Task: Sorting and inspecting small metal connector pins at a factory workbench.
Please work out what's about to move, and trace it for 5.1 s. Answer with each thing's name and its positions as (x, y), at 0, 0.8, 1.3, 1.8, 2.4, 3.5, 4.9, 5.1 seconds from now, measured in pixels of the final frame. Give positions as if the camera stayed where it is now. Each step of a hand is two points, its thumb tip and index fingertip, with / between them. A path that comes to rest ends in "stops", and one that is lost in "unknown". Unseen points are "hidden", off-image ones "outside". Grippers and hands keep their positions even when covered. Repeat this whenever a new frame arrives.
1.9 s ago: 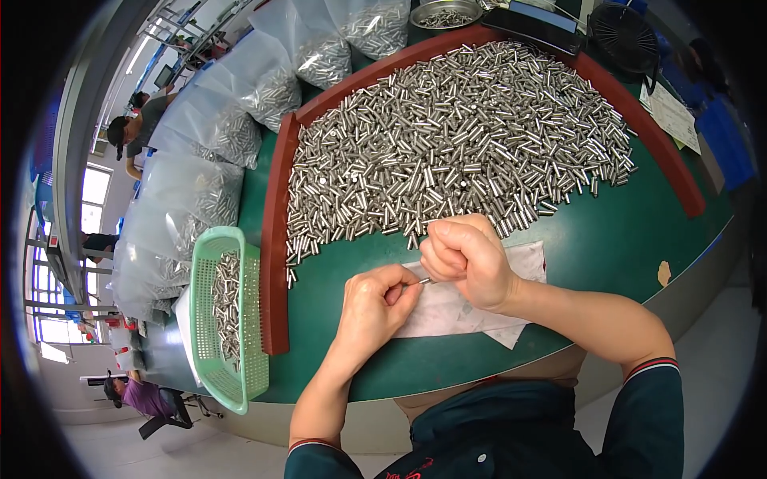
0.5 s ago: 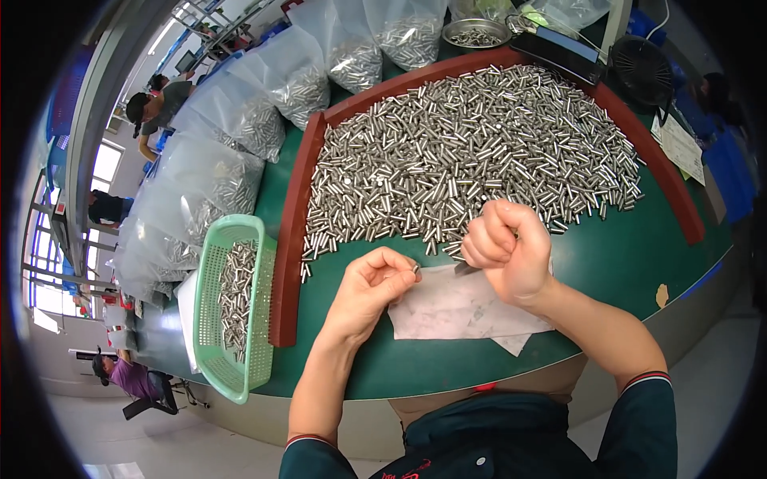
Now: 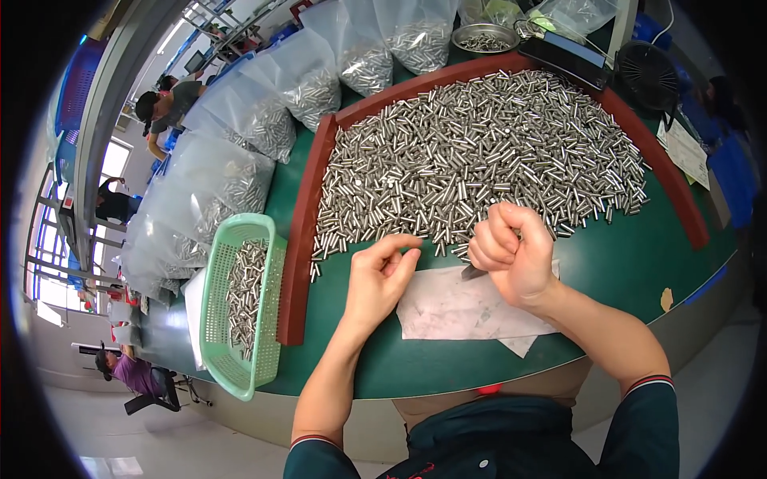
dark flat metal hand tool: (472, 273) (473, 273) (468, 283) hidden hidden (465, 292) (457, 291) (461, 282)
small silver metal pin: hidden (438, 255) (443, 291) (446, 291) (448, 291) (419, 267) hidden hidden
left hand: (412, 256)/(412, 248) (431, 261)/(427, 256) (438, 305)/(433, 292) (438, 300)/(432, 297) (438, 300)/(435, 295) (411, 264)/(425, 272) (437, 292)/(429, 284) (437, 292)/(432, 288)
right hand: (500, 205)/(514, 246) (490, 209)/(509, 250) (482, 225)/(501, 266) unknown

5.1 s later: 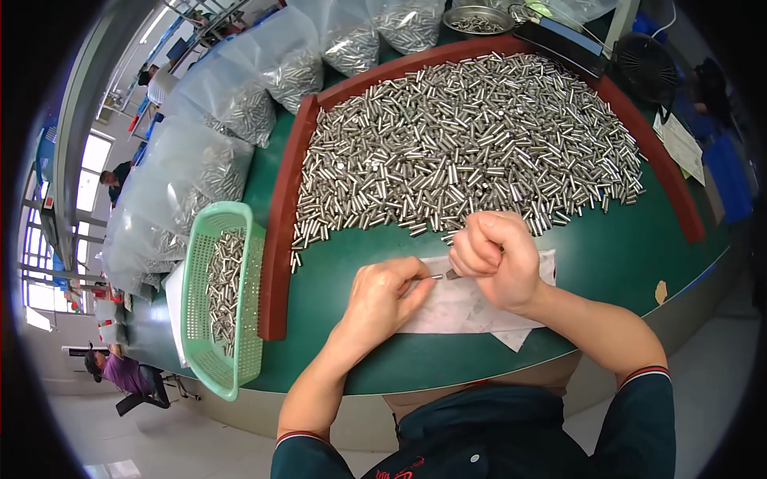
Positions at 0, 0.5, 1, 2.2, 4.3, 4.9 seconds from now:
left hand: (424, 283)/(420, 279) (422, 284)/(418, 282) (425, 285)/(417, 285) (373, 234)/(387, 241) (420, 287)/(419, 278) (419, 284)/(419, 271)

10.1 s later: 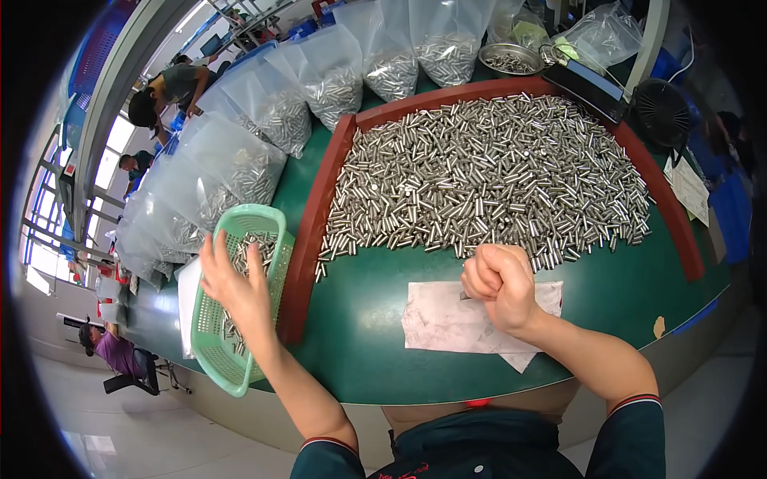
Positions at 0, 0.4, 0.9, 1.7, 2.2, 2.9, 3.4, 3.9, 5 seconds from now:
dark flat metal hand tool: (465, 296) (483, 294) hidden hidden hidden hidden hidden hidden hidden
small silver metal pin: hidden hidden hidden (476, 275) (473, 297) (473, 304) (472, 304) (473, 303) (456, 266)
left hand: (236, 253)/(218, 236) (446, 319)/(440, 297) (455, 276)/(448, 268) (463, 280)/(467, 270) (461, 302)/(462, 296) (460, 309)/(456, 309) (460, 308)/(454, 307) (459, 307)/(455, 305) (448, 268)/(463, 264)
right hand: (482, 251)/(498, 286) (481, 240)/(505, 273) (548, 194)/(550, 238) (531, 241)/(538, 277) (528, 239)/(536, 279) unknown

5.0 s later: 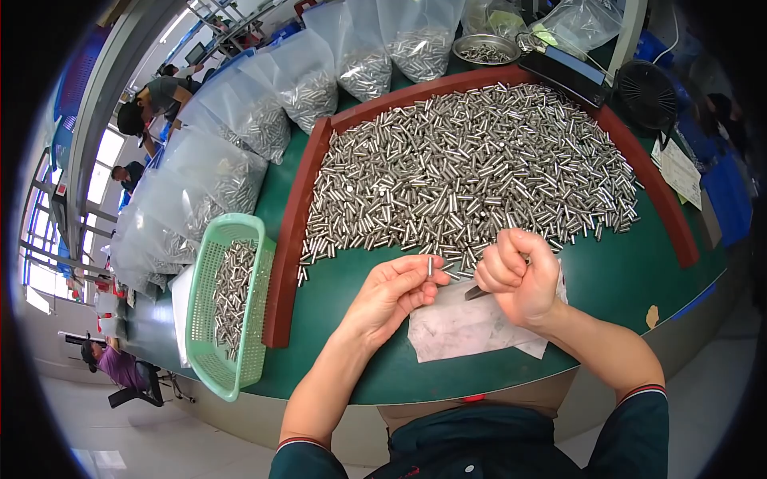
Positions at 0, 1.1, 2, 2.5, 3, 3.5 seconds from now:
small silver metal pin: hidden (449, 303) (455, 302) (451, 297) (447, 292) (424, 271)
left hand: (421, 268)/(438, 263) (439, 307)/(438, 302) (444, 307)/(437, 303) (444, 306)/(433, 305) (441, 293)/(434, 290) (417, 264)/(430, 262)

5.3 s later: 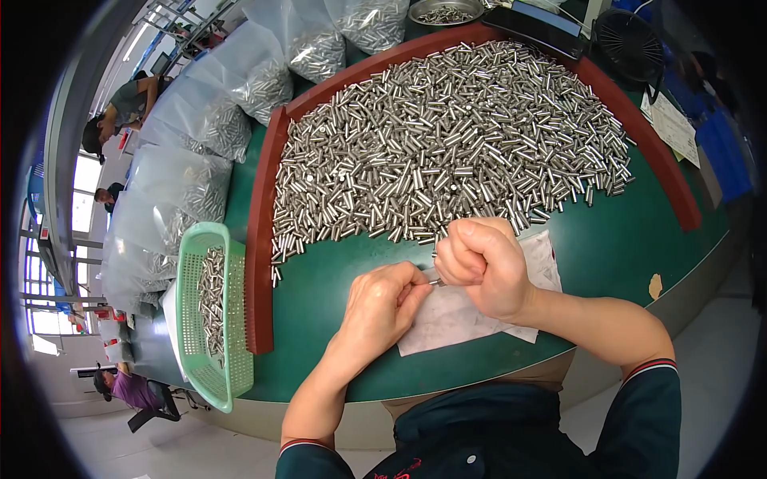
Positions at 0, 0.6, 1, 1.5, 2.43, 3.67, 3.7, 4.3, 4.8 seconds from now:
small silver metal pin: (434, 283) (429, 279) (426, 276) (396, 255) hidden hidden hidden hidden hidden
left hand: (422, 289)/(414, 288) (424, 289)/(413, 292) (416, 281)/(409, 281) (389, 252)/(405, 243) (445, 265)/(441, 257) (421, 299)/(414, 292) (421, 299)/(413, 292) (423, 299)/(410, 298) (422, 299)/(411, 299)

